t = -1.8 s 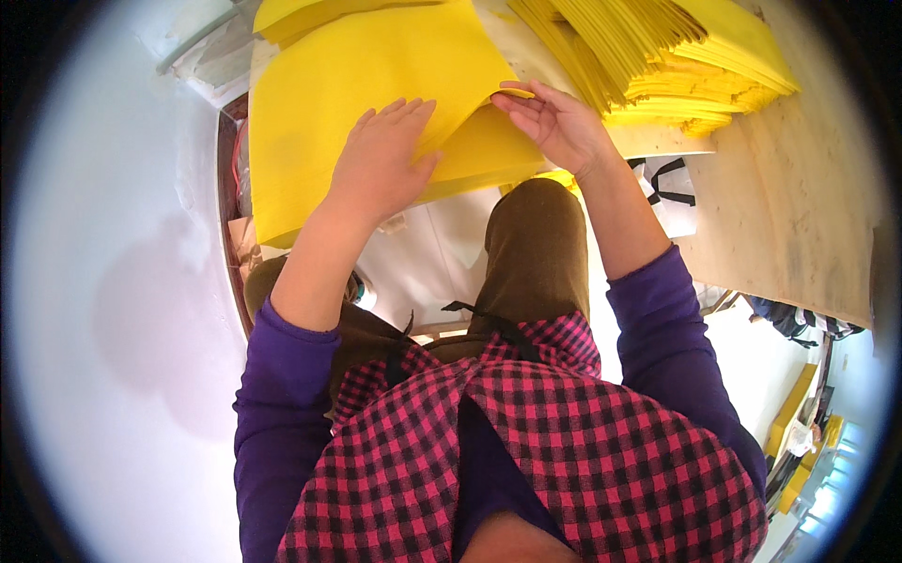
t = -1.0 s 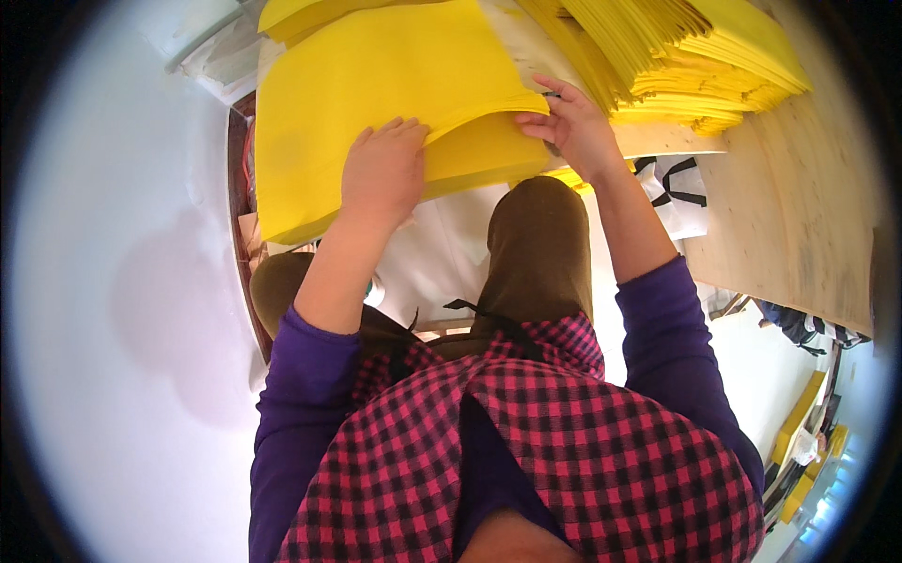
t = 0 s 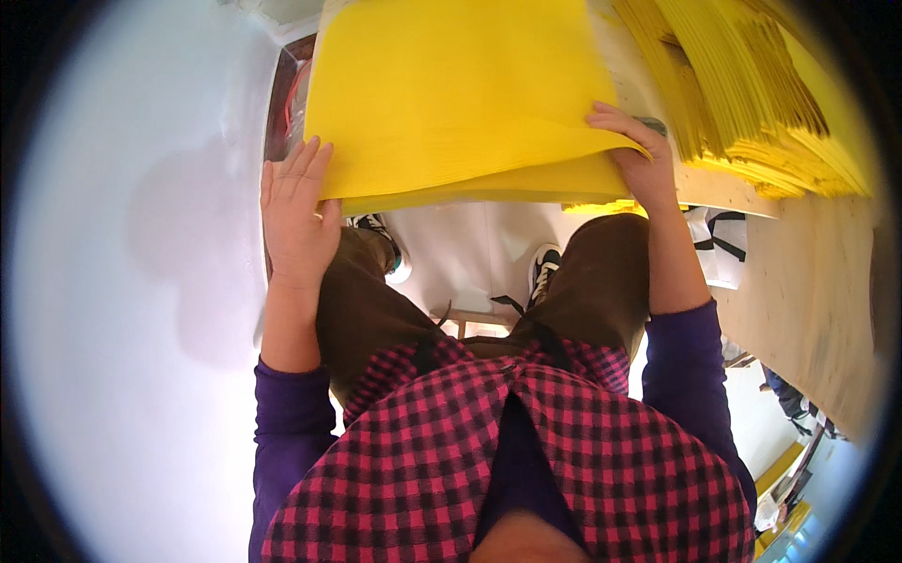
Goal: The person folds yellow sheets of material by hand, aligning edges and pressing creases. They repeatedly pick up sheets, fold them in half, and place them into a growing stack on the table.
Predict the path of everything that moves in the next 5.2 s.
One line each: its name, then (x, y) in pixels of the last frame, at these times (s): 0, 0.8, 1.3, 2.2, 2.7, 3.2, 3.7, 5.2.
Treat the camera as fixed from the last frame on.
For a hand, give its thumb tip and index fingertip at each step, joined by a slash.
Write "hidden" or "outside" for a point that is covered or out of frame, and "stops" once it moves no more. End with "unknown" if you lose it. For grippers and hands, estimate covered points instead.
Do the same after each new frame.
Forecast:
bunch of yellow fabric sheets: (459, 82) (438, 96) (445, 87) (453, 90) (451, 97) (454, 90) (459, 75) (461, 58)
left hand: (322, 193)/(329, 144) (327, 161)/(330, 138) (312, 155)/(320, 141) (314, 150)/(316, 121) (333, 175)/(336, 156) (327, 164)/(335, 147) (306, 141)/(311, 131) (294, 115)/(304, 110)
right hand: (605, 144)/(595, 125) (611, 145)/(605, 129) (613, 144)/(606, 124) (609, 142)/(601, 122) (603, 154)/(595, 128) (601, 154)/(595, 132) (608, 120)/(603, 109) (616, 89)/(604, 85)

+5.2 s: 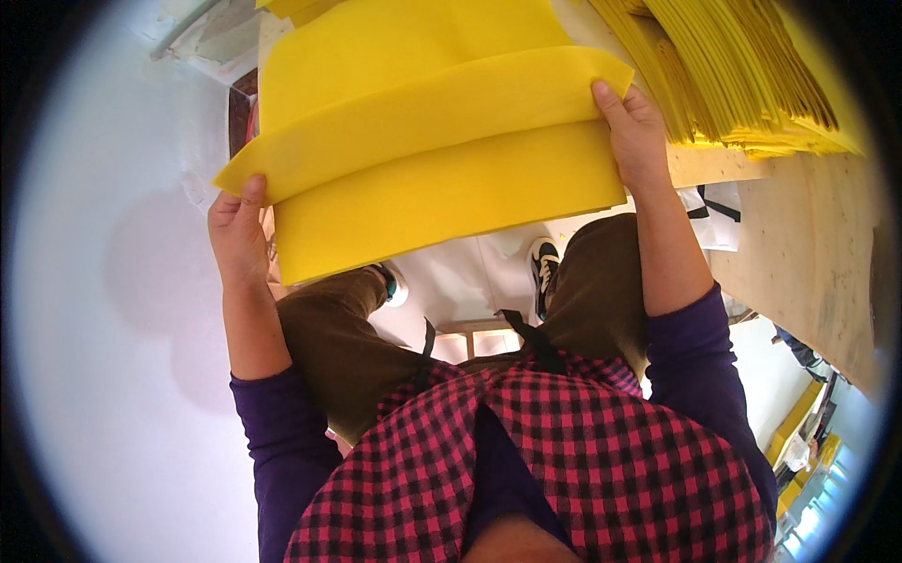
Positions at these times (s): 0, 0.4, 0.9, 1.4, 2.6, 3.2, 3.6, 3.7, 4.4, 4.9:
bunch of yellow fabric sheets: (420, 77) (417, 78) (405, 82) (402, 82) (400, 86) (401, 88) (399, 90) (398, 90) (400, 89) (411, 88)
left hand: (253, 176)/(263, 166) (261, 157)/(273, 150) (259, 161)/(275, 156) (280, 170)/(283, 151) (285, 181)/(280, 153) (301, 203)/(272, 142) (301, 215)/(264, 139) (294, 213)/(264, 138) (253, 168)/(270, 151) (264, 180)/(272, 157)
right hand: (596, 81)/(581, 77) (593, 76)/(580, 74) (589, 79)/(580, 77) (597, 81)/(589, 74) (620, 76)/(597, 81) (639, 75)/(598, 72) (652, 75)/(603, 64) (652, 75)/(603, 64) unknown

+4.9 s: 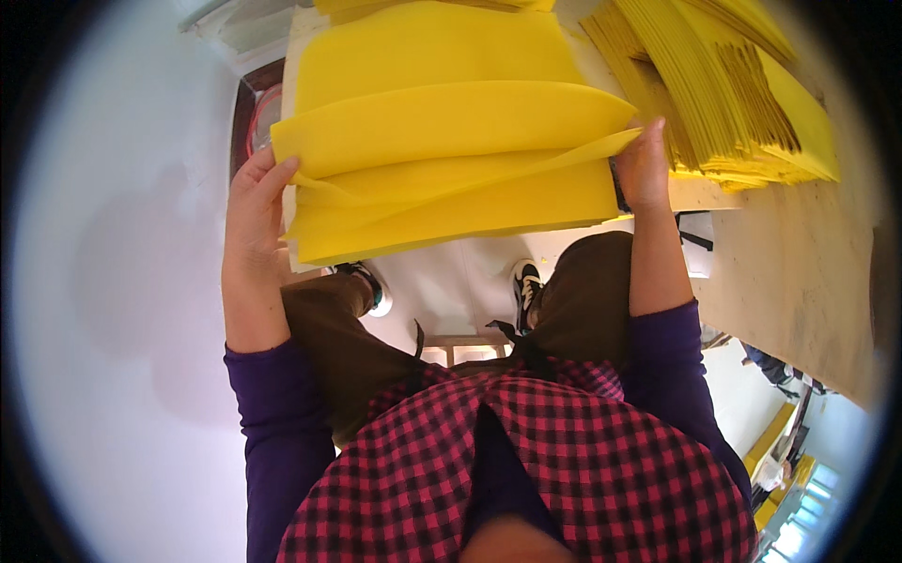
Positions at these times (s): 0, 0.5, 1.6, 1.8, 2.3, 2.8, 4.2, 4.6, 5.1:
left hand: (294, 159)/(304, 139) (295, 161)/(303, 137) (284, 171)/(282, 145) (285, 169)/(288, 148) (289, 154)/(272, 120) (299, 190)/(263, 159) (289, 163)/(287, 146) (280, 162)/(277, 145) (291, 151)/(290, 133)
right hand: (661, 114)/(605, 98) (602, 134)/(594, 115) (599, 142)/(601, 126) (600, 141)/(602, 124) (601, 132)/(599, 119) (600, 132)/(598, 120) (609, 137)/(610, 127) (607, 148)/(606, 132) (590, 131)/(589, 115)

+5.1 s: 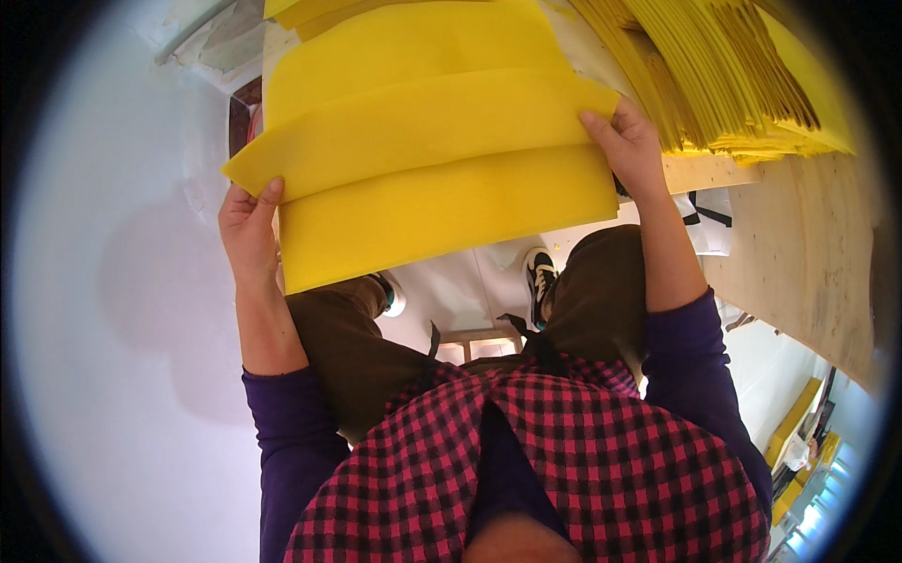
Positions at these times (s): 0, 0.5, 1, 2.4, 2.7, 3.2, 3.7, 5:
left hand: (274, 180)/(271, 162) (275, 178)/(274, 163) (282, 175)/(284, 162) (286, 171)/(266, 151) (289, 171)/(264, 150) (289, 170)/(263, 146) (288, 175)/(258, 148) (306, 166)/(267, 136)
right hand: (582, 115)/(580, 98) (587, 116)/(607, 67) (579, 110)/(591, 70) (581, 109)/(575, 76) (582, 109)/(574, 79) (583, 110)/(572, 82) (582, 107)/(574, 82) (583, 96)/(575, 83)

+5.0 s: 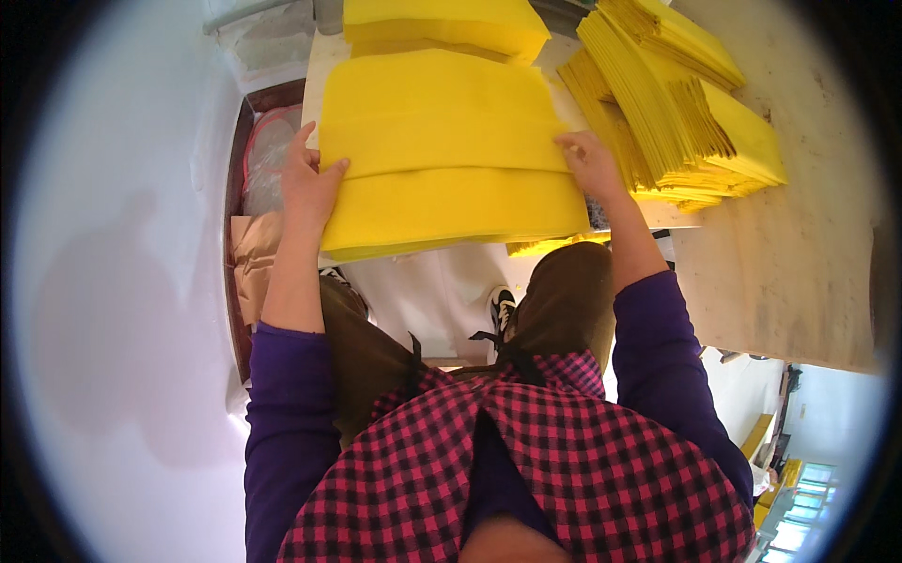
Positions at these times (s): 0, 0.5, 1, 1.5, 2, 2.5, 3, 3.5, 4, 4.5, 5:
bunch of yellow fabric sheets: (440, 115) (446, 112) (445, 113) (457, 107) (453, 107) (461, 105) (454, 112) (464, 112) (471, 117) (491, 117) (462, 113)
left hand: (339, 162)/(313, 125) (343, 165)/(319, 127) (341, 165)/(321, 130) (463, 141)/(470, 105) (422, 155)/(394, 122) unknown
right hand: (565, 146)/(560, 137) (391, 162)/(408, 121) (511, 165)/(538, 137) (506, 162)/(534, 135) unknown

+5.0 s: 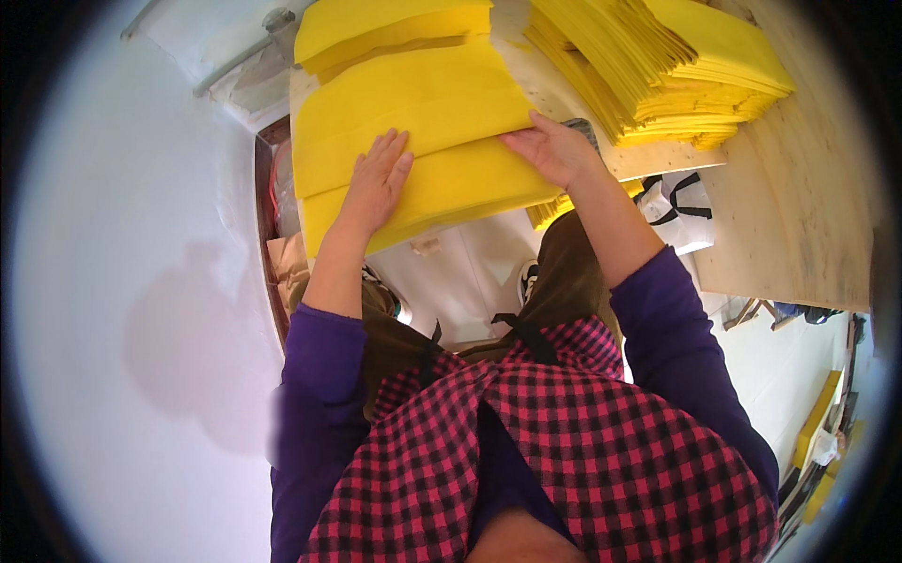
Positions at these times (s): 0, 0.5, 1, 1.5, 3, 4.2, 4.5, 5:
bunch of yellow fabric sheets: (409, 104) (400, 109) (406, 108) (417, 120) (424, 150) (422, 147) (421, 147) (427, 163)
left hand: (409, 158)/(403, 135) (361, 158)/(380, 156) (328, 172)/(343, 167) (313, 188)/(310, 176) (303, 133)/(311, 138) (312, 125)/(315, 120) (307, 131)/(308, 122) (309, 155)/(309, 149)
right hand: (529, 108)/(511, 115) (520, 102)/(512, 106) (532, 100)/(527, 103) (538, 117)/(530, 121) (519, 80)/(523, 82) (503, 70)/(501, 64) (509, 71)/(506, 65) (521, 89)/(520, 85)

